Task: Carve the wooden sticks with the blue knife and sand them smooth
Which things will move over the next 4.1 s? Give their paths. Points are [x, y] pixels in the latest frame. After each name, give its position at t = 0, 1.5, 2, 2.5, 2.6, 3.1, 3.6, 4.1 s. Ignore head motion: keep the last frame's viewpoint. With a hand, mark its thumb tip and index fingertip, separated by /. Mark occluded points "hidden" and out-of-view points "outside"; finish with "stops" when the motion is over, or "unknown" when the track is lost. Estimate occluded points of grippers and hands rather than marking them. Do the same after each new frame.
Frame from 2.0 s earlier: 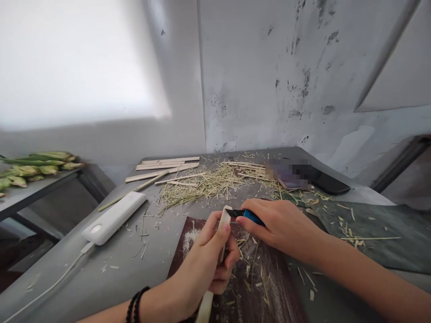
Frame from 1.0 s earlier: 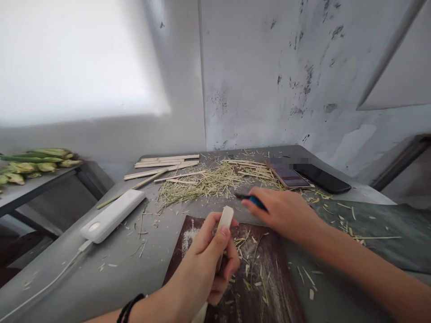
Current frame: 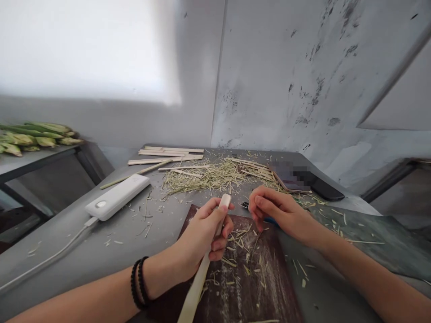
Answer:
flat bamboo stick: [203, 267] [265, 296] [280, 203] [293, 185] [315, 172] [359, 166] [351, 171] [269, 226]
dark red sandpaper sheet: [236, 267] [236, 267] [236, 267] [227, 189] [225, 173] [220, 125] [201, 191] [215, 250]
right hand: [254, 198]/[253, 211] [228, 256]/[202, 245] [255, 204]/[253, 204] [276, 183]/[276, 184] [301, 169]/[303, 170] [329, 158]/[332, 158] [313, 164]/[309, 165] [241, 234]/[234, 226]

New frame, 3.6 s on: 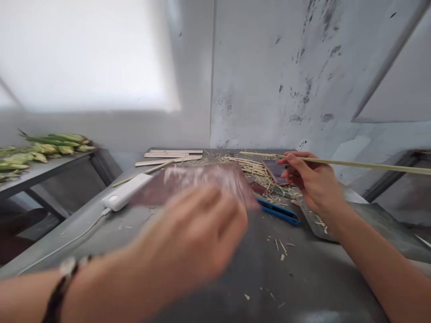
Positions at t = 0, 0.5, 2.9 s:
flat bamboo stick: [317, 161] [246, 208] [237, 208]
dark red sandpaper sheet: [195, 185] [205, 237] [203, 230]
left hand: [229, 216]/[235, 215] [244, 293]/[255, 272] unknown
right hand: [285, 157]/[286, 158] [224, 216]/[220, 211] [226, 222]/[202, 214]

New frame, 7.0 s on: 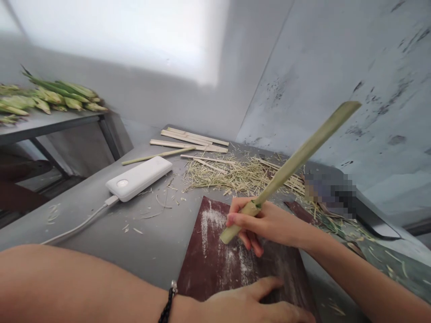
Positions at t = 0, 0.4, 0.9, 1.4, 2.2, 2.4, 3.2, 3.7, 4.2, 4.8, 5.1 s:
flat bamboo stick: [279, 177] [266, 171] [272, 172] [283, 190] [283, 196] [282, 185] [292, 188] [280, 211] [261, 239] [231, 240] [243, 239]
blue utility knife: hidden hidden hidden [321, 243] [321, 243] [321, 243] [321, 243] [321, 243] [321, 243] [318, 228] [311, 209]
right hand: [226, 220]/[234, 229] [225, 213]/[235, 225] [227, 212]/[234, 221] [221, 211]/[231, 222] [222, 212]/[232, 222] [225, 208]/[235, 219] [229, 218]/[241, 229] [264, 226]/[291, 249] [280, 244]/[299, 275] [316, 233]/[315, 227] [297, 207]/[293, 195]

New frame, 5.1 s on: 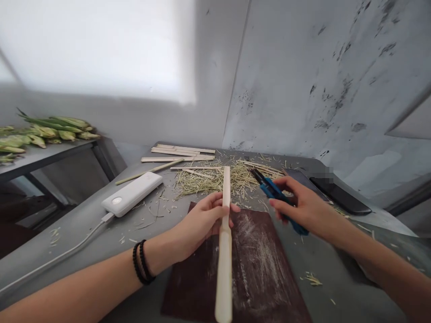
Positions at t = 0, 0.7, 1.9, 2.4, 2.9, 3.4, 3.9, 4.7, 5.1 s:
flat bamboo stick: [226, 233] [222, 221] [225, 222] [226, 220] [224, 226] [225, 221] [226, 226] stops
blue utility knife: [278, 198] [266, 219] [266, 221] [268, 216] [265, 222] [267, 216] [274, 213] [271, 220] [270, 223]
left hand: [234, 208]/[235, 203] [233, 204]/[235, 201] [233, 209]/[236, 206] [233, 207]/[237, 208] [233, 212]/[238, 214] [234, 209]/[239, 211] [236, 213]/[239, 213] stops
right hand: [269, 198]/[270, 190] [260, 229]/[255, 215] [259, 232]/[259, 220] [265, 223]/[266, 210] [261, 231]/[260, 219] [263, 226]/[266, 214] [267, 221]/[267, 209] [266, 231]/[266, 219] [264, 233]/[265, 222]

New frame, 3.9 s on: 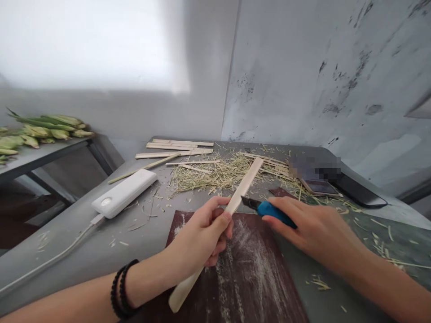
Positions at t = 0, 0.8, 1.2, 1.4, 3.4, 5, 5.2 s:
blue utility knife: [275, 213] [272, 222] [271, 225] [272, 218] [268, 229] [271, 220] [276, 211]
left hand: [232, 213]/[236, 212] [233, 216]/[236, 215] [232, 215]/[235, 214] [233, 217]/[236, 217] [234, 221]/[238, 220] [238, 229]/[238, 235] [239, 229]/[239, 233]
right hand: [267, 220]/[268, 206] [266, 231]/[267, 217] [264, 233]/[265, 220] [270, 220]/[272, 207] [268, 226]/[269, 212] stops

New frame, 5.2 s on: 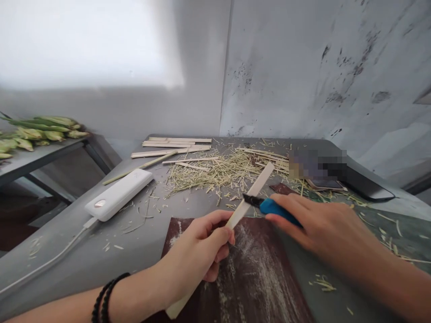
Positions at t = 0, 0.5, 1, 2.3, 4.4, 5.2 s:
blue utility knife: [277, 211] [274, 217] [271, 222] [269, 233] [281, 213] [299, 189]
left hand: [237, 232]/[238, 236] [237, 231]/[237, 241] [237, 230]/[236, 243] [237, 229]/[238, 242] [236, 227]/[234, 239] [235, 218]/[238, 228]

